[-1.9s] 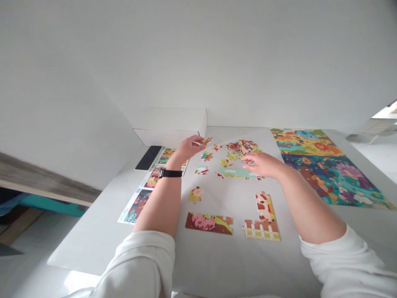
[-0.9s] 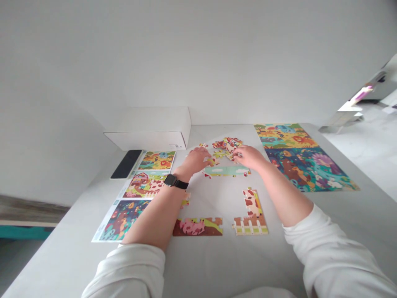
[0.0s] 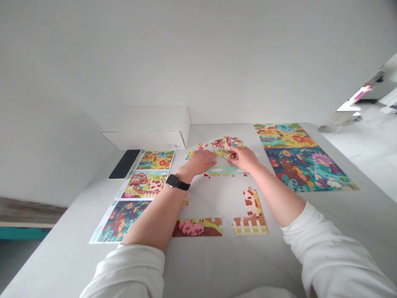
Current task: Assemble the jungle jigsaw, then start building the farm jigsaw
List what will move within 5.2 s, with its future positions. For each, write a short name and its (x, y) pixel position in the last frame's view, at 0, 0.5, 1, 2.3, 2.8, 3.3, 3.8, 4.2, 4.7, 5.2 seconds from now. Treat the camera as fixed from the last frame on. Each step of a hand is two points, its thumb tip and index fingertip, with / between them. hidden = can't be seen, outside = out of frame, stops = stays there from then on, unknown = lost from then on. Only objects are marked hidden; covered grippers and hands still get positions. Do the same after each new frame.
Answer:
yellow-green fence puzzle piece: (221, 154) (221, 153) (225, 161) (228, 210) (227, 220) (225, 227) stops
left hand: (216, 162)/(218, 158) (212, 158)/(214, 156) (215, 160)/(221, 156) (221, 207)/(217, 199) (211, 205)/(215, 201) (217, 217)/(219, 213) (217, 220)/(216, 216) (218, 221)/(215, 218) stops
right hand: (229, 159)/(229, 152) (232, 158)/(229, 151) (234, 168)/(229, 156) (235, 211)/(226, 203) (236, 221)/(229, 217) (236, 227)/(230, 225) (232, 228)/(227, 224) (233, 229)/(229, 225) (235, 228)/(232, 227) (235, 226)/(233, 225)

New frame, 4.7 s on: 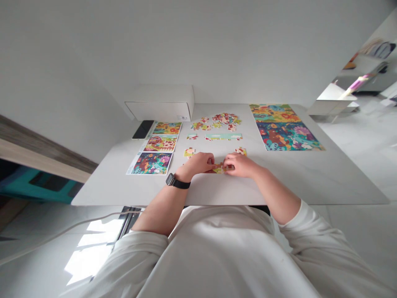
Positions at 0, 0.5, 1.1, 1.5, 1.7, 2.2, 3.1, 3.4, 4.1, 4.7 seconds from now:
left hand: (215, 167)/(212, 166) (213, 166)/(213, 166) (212, 165)/(213, 166) (202, 143)/(204, 145) (192, 128)/(193, 130) (205, 115)/(206, 117) (204, 114)/(204, 117) (206, 117)/(206, 119) (211, 121)/(212, 123) (212, 123)/(214, 124)
right hand: (226, 172)/(224, 171) (226, 170)/(224, 170) (226, 170)/(224, 170) (227, 162)/(224, 161) (235, 148)/(231, 149) (239, 125)/(236, 125) (239, 126)/(238, 121) (234, 121)/(233, 118) (231, 124)/(228, 119) (230, 124)/(228, 118)

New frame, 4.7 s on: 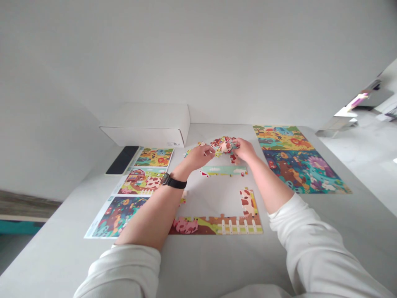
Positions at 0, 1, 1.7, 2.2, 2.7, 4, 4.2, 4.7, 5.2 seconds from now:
green and white puzzle piece: hidden hidden hidden hidden hidden (217, 144) (218, 146) (218, 152) (222, 159)
red-striped barn puzzle piece: (215, 150) (207, 147) (199, 148) (200, 152) stops
left hand: (213, 155)/(215, 155) (207, 150)/(206, 144) (199, 151)/(200, 148) (215, 163)/(219, 158) (215, 163)/(219, 160) (215, 152)/(216, 146) (215, 150)/(214, 148) (212, 152)/(215, 151) (215, 154)/(217, 151)
right hand: (233, 151)/(231, 144) (231, 144)/(226, 139) (232, 151)/(231, 143) (226, 154)/(225, 146) (231, 153)/(229, 144) (221, 143)/(219, 143) (222, 139)/(221, 147) (220, 153)/(218, 147) (224, 156)/(225, 154)

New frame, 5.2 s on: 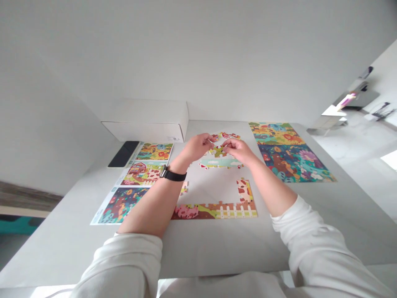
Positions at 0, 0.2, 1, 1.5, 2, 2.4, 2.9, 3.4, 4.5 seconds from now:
green and white puzzle piece: (219, 151) (221, 153) (226, 167) (224, 165) (223, 165) (223, 171) (225, 175) (228, 173) (229, 172)
left hand: (213, 146)/(214, 144) (214, 145)/(215, 146) (214, 164)/(218, 164) (214, 168)/(209, 171) (221, 170)/(216, 169) (220, 171)/(219, 170) (226, 181)/(222, 172) (228, 178)/(221, 173) (230, 181)/(222, 175)
right hand: (222, 149)/(222, 147) (224, 151)/(225, 149) (230, 165)/(231, 163) (229, 166)/(232, 165) (224, 176)/(226, 173) (227, 171)/(227, 168) (227, 172)/(228, 165) (249, 155)/(247, 161) (235, 166)/(235, 172)

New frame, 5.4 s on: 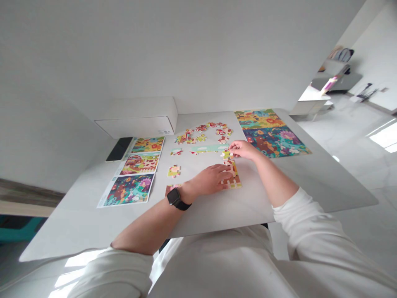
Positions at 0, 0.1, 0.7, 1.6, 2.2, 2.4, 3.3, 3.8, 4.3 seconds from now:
left hand: (227, 186)/(235, 177) (228, 187)/(236, 177) (230, 191)/(238, 179) (232, 184)/(231, 168) stops
right hand: (227, 153)/(229, 151) (227, 153)/(229, 152) (229, 156)/(228, 155) (225, 150)/(223, 145) (228, 151)/(225, 147) (229, 151)/(225, 150) (232, 153)/(224, 153) (231, 159)/(221, 154) (233, 157)/(221, 154)

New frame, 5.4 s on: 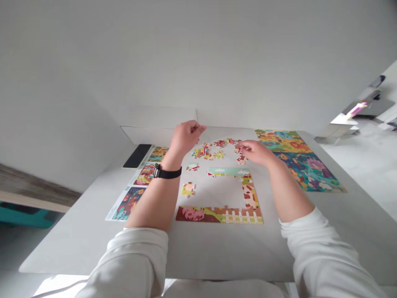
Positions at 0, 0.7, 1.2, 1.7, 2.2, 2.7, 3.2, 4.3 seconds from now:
red-striped barn puzzle piece: (205, 151) (205, 151) (205, 151) (205, 151) (200, 152) (194, 141) (194, 149) hidden
left hand: (205, 127)/(202, 132) (197, 155)/(201, 145) (197, 154)/(201, 144) (186, 152)/(193, 144) (196, 155)/(199, 146) (194, 147)/(195, 138) (192, 153)/(194, 145) (207, 152)/(210, 149)
right hand: (242, 149)/(235, 147) (225, 155)/(219, 153) (223, 159)/(218, 158) (224, 160)/(218, 157) (225, 158)/(220, 155) (225, 158)/(221, 155) (225, 159)/(220, 156) (224, 150)/(219, 143)

